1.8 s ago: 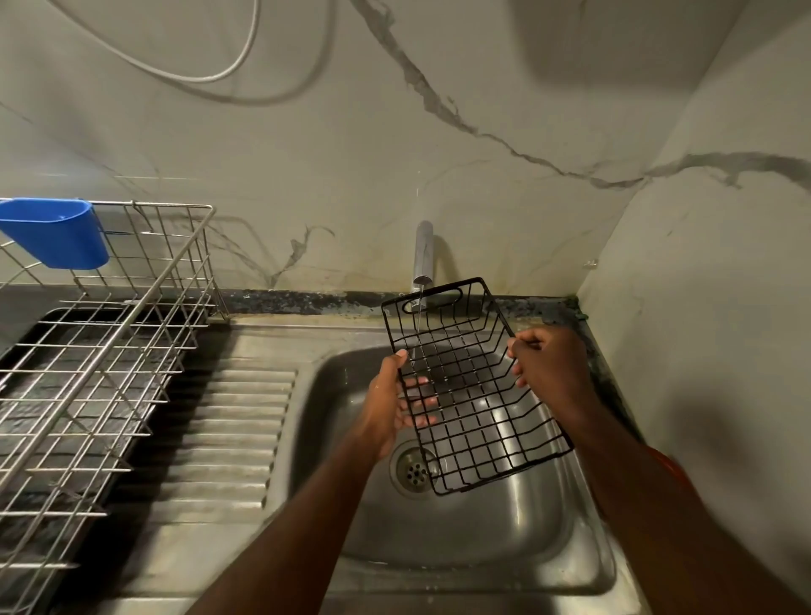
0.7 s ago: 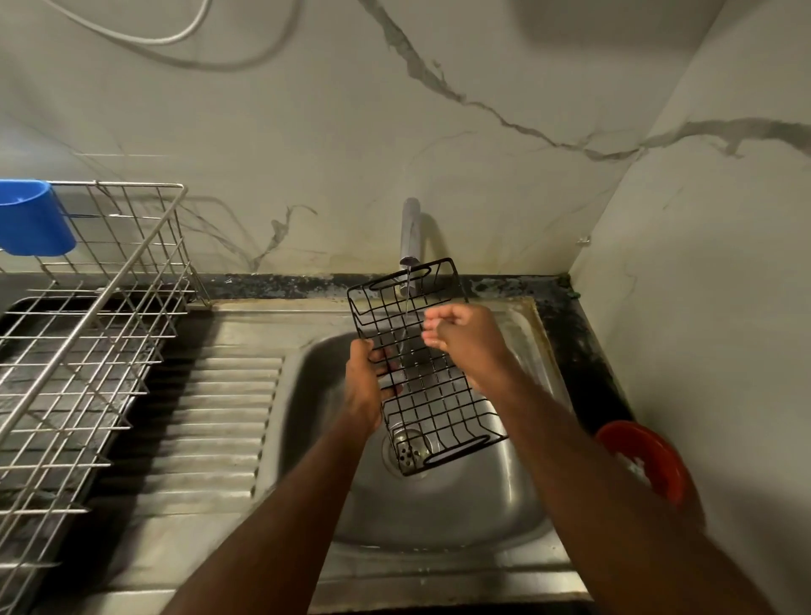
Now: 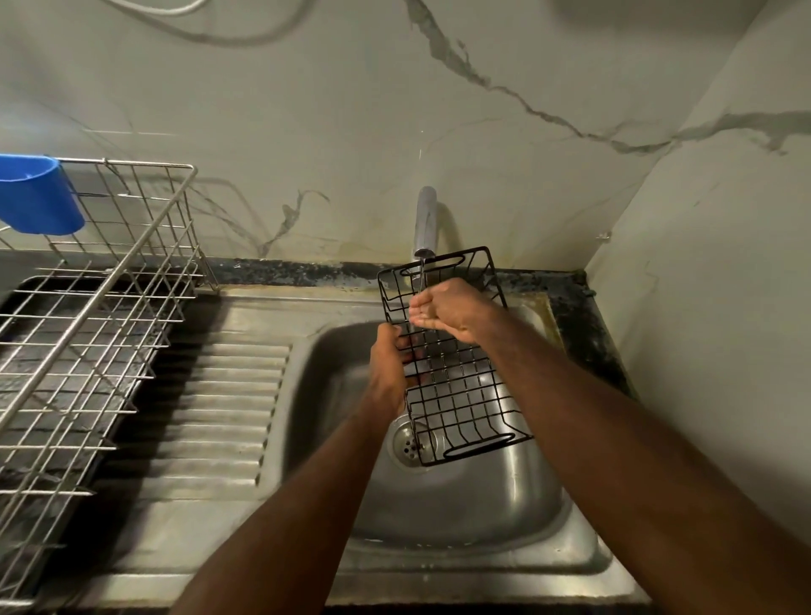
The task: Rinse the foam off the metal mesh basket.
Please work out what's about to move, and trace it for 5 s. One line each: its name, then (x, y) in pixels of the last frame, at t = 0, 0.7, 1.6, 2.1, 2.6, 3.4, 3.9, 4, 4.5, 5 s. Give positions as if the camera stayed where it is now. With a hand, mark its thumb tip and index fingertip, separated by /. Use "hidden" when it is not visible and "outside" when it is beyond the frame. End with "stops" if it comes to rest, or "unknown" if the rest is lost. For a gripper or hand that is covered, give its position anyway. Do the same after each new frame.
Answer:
black wire mesh basket: (454, 359) (462, 355) (425, 363) (443, 383) (446, 375) (429, 358) (410, 337) (414, 336) (419, 335) (421, 346)
left hand: (396, 326)/(420, 331) (406, 325)/(433, 333) (372, 374)/(385, 374) (388, 389)/(410, 395) (394, 382)/(408, 387) (376, 368)/(387, 373) (365, 360)/(371, 362) (368, 359)/(374, 360) (374, 359)/(381, 359) (372, 370)/(375, 370)
right hand: (429, 312)/(413, 309) (437, 307)/(422, 300) (502, 329)/(509, 330) (525, 376)/(516, 368) (528, 369)/(519, 361) (513, 354)/(503, 347) (484, 345)/(488, 341) (489, 343)/(487, 340) (506, 332)/(493, 340) (511, 343)/(498, 350)

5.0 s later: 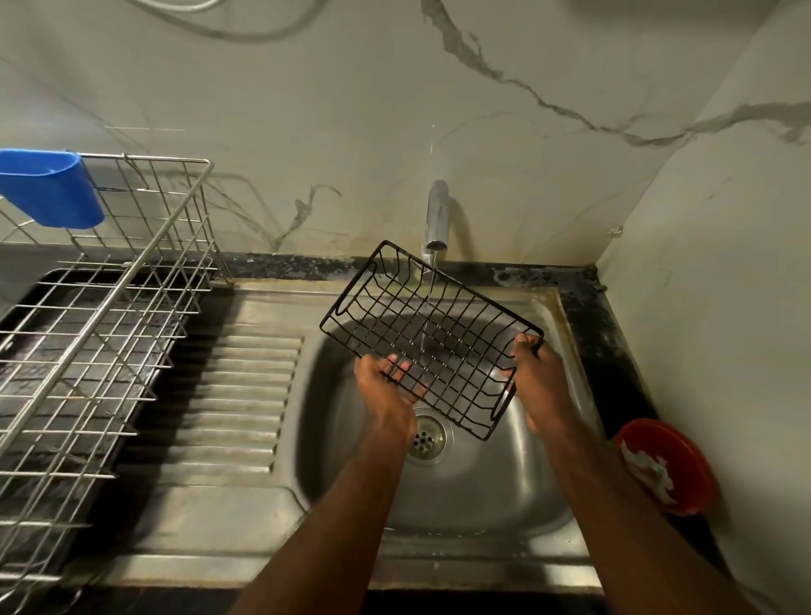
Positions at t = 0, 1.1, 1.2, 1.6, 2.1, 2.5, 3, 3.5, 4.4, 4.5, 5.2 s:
black wire mesh basket: (432, 339) (432, 331) (427, 327) (412, 328) (404, 315) (407, 310) (394, 307) (387, 307) (369, 310) (367, 310) (362, 304)
left hand: (383, 362)/(386, 362) (387, 341)/(390, 339) (380, 345)/(384, 342) (364, 354)/(372, 351) (361, 348)/(369, 344) (367, 345)/(376, 340) (354, 343)/(362, 340) (349, 344)/(358, 340) (330, 348)/(339, 343) stops
right hand: (521, 336)/(509, 343) (524, 315)/(510, 330) (519, 309)/(505, 324) (503, 302)/(491, 320) (496, 287)/(484, 303) (501, 277)/(490, 296) (486, 272)/(476, 292) (479, 270)/(469, 286) (460, 273)/(450, 289) (457, 273)/(447, 292) (455, 278)/(445, 293)

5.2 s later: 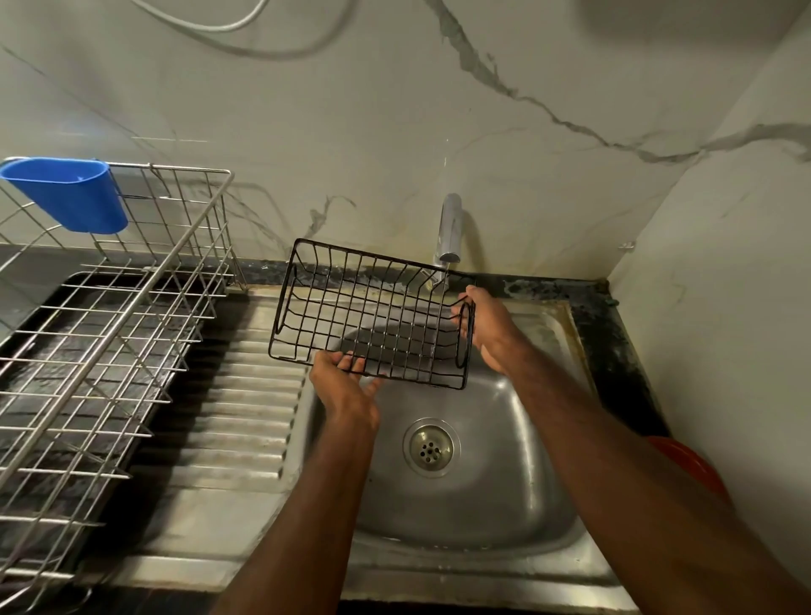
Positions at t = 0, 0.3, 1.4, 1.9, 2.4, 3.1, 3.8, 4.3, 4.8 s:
black wire mesh basket: (374, 313) (375, 311) (384, 312) (378, 303) (389, 307) (408, 326) (431, 333) (446, 332) (420, 322)
left hand: (340, 358)/(347, 350) (342, 357)/(347, 351) (349, 359)/(352, 355) (347, 352)/(348, 345) (356, 353)/(358, 346) (371, 370)/(371, 365) (386, 372)/(387, 373) (403, 366)/(401, 366) (376, 363)/(372, 360)
right hand: (466, 290)/(456, 304) (469, 286)/(456, 306) (483, 283)/(465, 306) (475, 276)/(455, 296) (488, 279)/(468, 298) (508, 300)/(492, 322) (524, 318)/(515, 333) (537, 325)/(529, 343) (511, 316)/(503, 330)

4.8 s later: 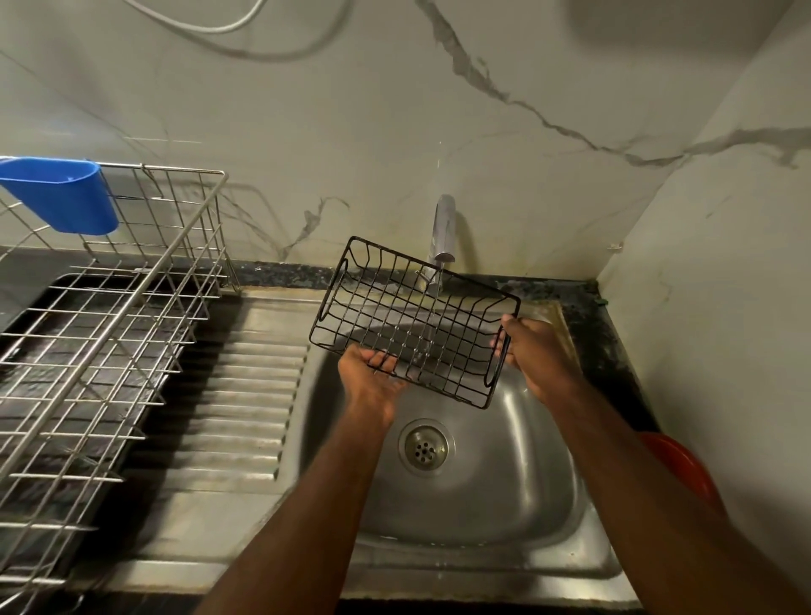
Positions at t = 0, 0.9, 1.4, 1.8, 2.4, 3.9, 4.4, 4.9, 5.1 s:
black wire mesh basket: (416, 322) (414, 337) (449, 360) (464, 393) (472, 371) (429, 362) (429, 347) (410, 337) (418, 336)
left hand: (372, 362)/(368, 360) (376, 377)/(372, 376) (403, 358)/(398, 368) (408, 355)/(415, 375) (373, 321)/(384, 330) (394, 341)/(398, 340) (398, 338)/(401, 338) (377, 341)/(377, 341) (385, 336)/(388, 336)
right hand: (505, 315)/(497, 329) (504, 328)/(496, 342) (445, 433)/(449, 422) (490, 405)/(493, 410) (513, 338)/(514, 357) (407, 311)/(412, 292) (437, 308)/(447, 287) (441, 300)/(457, 280) (403, 310)/(419, 281)

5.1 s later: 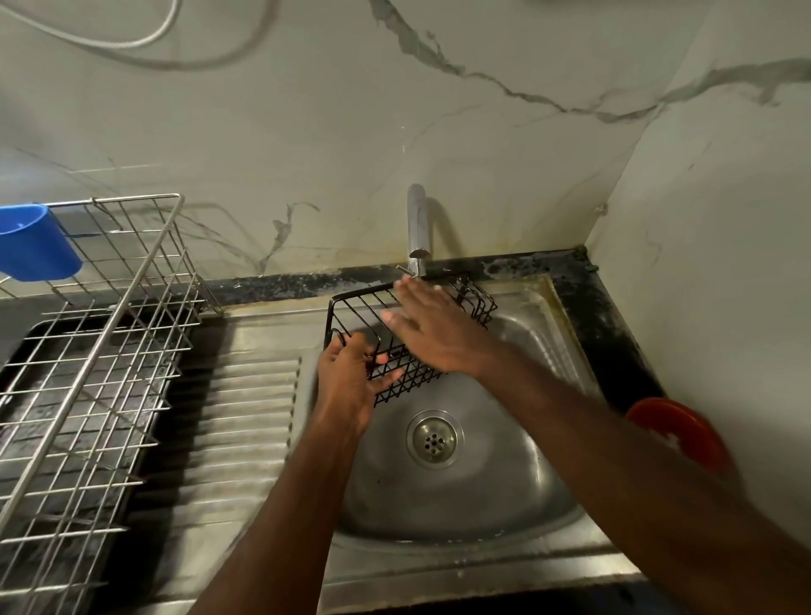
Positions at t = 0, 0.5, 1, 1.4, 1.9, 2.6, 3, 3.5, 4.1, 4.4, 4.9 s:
black wire mesh basket: (405, 337) (417, 334) (407, 340) (400, 349) (395, 350) (404, 367) (429, 368) (423, 363) (424, 364) (413, 360) (418, 352)
left hand: (372, 342)/(374, 342) (381, 341)/(380, 340) (371, 348)/(370, 346) (356, 377)/(359, 361) (333, 405)/(338, 391) (317, 409)/(352, 410) (346, 406)/(360, 426) (392, 296)/(416, 304) (381, 300)/(405, 301) (356, 307)/(374, 317) (344, 310)/(353, 314)
right hand: (386, 314)/(399, 279) (423, 319)/(440, 283) (417, 330)/(411, 293) (441, 276)/(443, 269) (440, 264)/(433, 278) (402, 283)/(407, 298) (399, 296)/(414, 314) (402, 290)/(405, 293) (379, 323)/(381, 284) (429, 274)/(434, 256) (444, 275)/(434, 273)

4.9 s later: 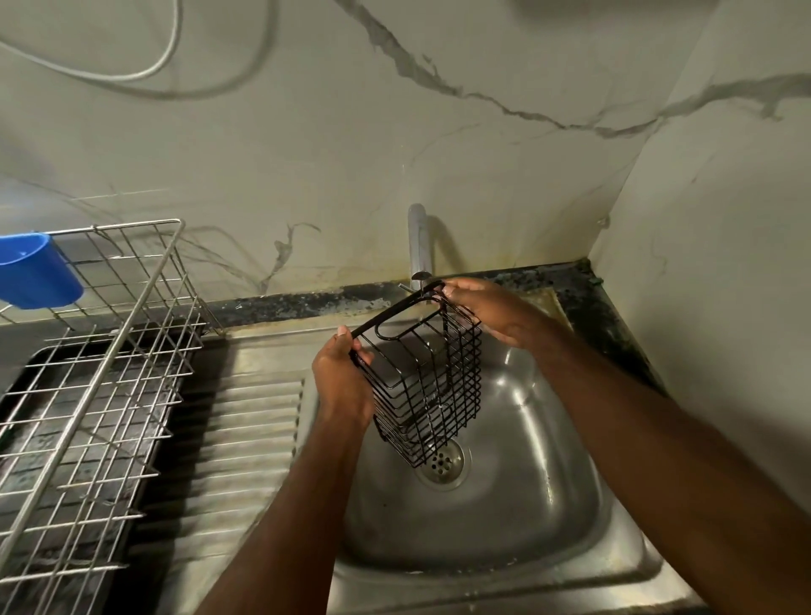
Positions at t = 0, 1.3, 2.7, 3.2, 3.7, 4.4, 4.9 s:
black wire mesh basket: (422, 374) (435, 381) (427, 371) (423, 376) (421, 376) (404, 359) (391, 375)
left hand: (345, 333)/(355, 337) (391, 323)/(393, 344) (340, 327)/(352, 367) (358, 293)/(359, 322) (344, 311)/(349, 328) (323, 323)/(319, 344) (311, 335)/(305, 355)
right hand: (446, 294)/(436, 292) (421, 297)/(418, 298) (414, 296)/(420, 320) (401, 312)/(403, 321) (412, 335)/(426, 306) (359, 375)/(363, 316) (436, 315)/(442, 290)

